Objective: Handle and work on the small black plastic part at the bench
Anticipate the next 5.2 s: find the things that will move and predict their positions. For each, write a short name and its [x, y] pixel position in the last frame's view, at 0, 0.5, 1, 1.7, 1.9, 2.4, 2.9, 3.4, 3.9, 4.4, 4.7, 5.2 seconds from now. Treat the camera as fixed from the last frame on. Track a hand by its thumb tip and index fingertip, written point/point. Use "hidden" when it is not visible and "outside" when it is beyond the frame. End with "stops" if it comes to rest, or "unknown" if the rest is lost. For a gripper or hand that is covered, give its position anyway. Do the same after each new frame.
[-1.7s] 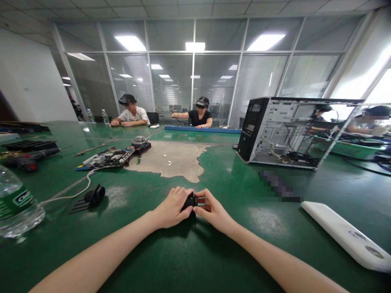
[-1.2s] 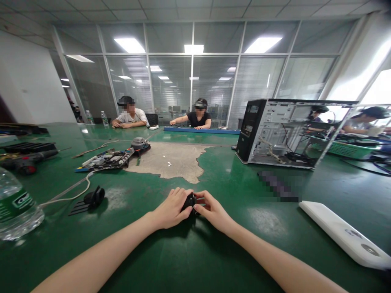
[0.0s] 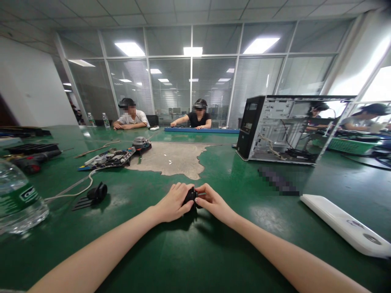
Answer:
right hand: [196, 200]/[196, 194] [196, 201]/[197, 193] [196, 202]/[197, 193] [196, 198]/[197, 193] [196, 200]/[195, 191] [196, 198]/[195, 190] [196, 198]/[195, 190] [196, 198]/[196, 191] [196, 198]/[196, 191] [196, 197]/[197, 191] [195, 205]/[196, 192] [201, 193]/[202, 185]

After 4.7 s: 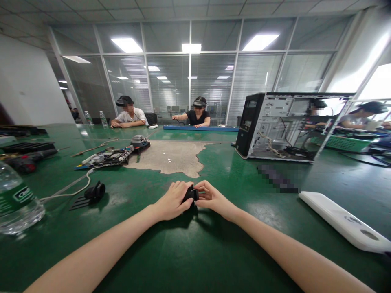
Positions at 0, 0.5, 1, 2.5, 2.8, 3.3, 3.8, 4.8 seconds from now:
right hand: [195, 204]/[196, 190] [200, 191]/[201, 184] [192, 202]/[196, 193] [195, 195]/[194, 191] [194, 200]/[195, 192] [194, 196]/[194, 191] stops

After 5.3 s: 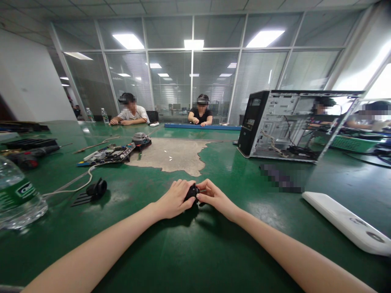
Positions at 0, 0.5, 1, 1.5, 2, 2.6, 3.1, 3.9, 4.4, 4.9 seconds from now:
left hand: [194, 199]/[197, 185] [194, 199]/[197, 185] [194, 199]/[197, 185] [194, 198]/[197, 185] [193, 199]/[197, 186] [195, 209]/[197, 185] stops

